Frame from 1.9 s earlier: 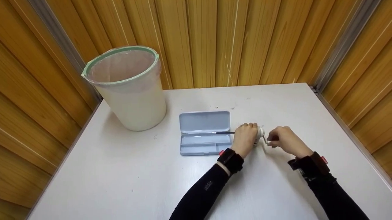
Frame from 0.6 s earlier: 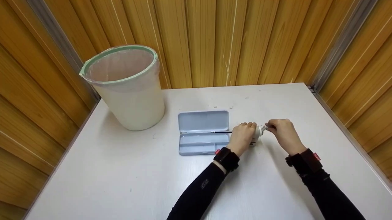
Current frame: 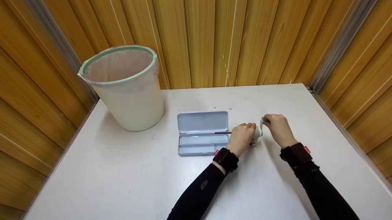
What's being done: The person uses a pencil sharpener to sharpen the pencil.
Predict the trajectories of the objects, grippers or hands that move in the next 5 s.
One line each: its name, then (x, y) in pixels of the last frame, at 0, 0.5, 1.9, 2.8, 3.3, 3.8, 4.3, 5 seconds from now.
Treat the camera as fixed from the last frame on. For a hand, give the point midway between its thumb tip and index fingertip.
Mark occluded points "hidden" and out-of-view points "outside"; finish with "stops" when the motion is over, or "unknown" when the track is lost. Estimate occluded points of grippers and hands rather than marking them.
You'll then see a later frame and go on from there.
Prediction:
right hand: (266, 123) (265, 123) (263, 138) (265, 145) (265, 147) (264, 148) (269, 145) (269, 132)

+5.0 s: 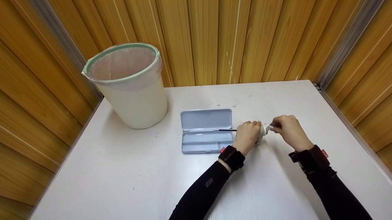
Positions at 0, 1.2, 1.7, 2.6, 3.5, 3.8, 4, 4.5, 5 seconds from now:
right hand: (274, 130) (269, 122) (268, 122) (266, 126) (269, 137) (270, 139) (270, 140) (268, 145) (270, 147)

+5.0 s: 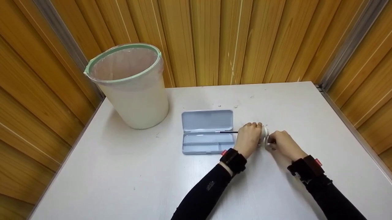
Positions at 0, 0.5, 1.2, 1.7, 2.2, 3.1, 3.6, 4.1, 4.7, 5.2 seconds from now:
right hand: (271, 148) (274, 146) (275, 138) (275, 133) (274, 126) (270, 123) (270, 123) (269, 124) (269, 126) (271, 137)

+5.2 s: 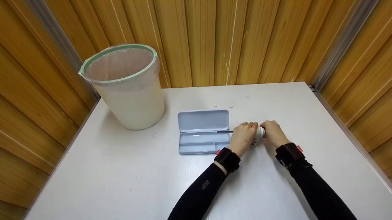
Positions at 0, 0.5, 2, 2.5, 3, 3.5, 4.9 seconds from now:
right hand: (266, 136) (268, 140) (267, 148) (269, 149) (270, 144) (271, 139) (268, 124)

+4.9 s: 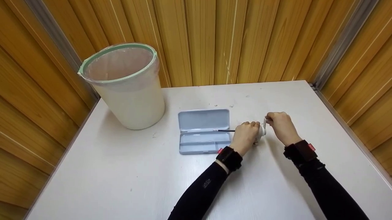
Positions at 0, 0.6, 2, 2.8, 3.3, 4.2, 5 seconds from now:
right hand: (269, 123) (267, 121) (265, 127) (268, 138) (268, 142) (269, 147) (272, 145)

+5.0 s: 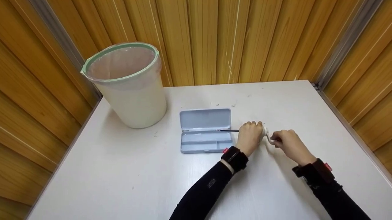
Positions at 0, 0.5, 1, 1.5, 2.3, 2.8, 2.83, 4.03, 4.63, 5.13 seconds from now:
right hand: (274, 145) (275, 139) (275, 132) (274, 129) (271, 121) (270, 121) (270, 121) (268, 123) (268, 126) (268, 133)

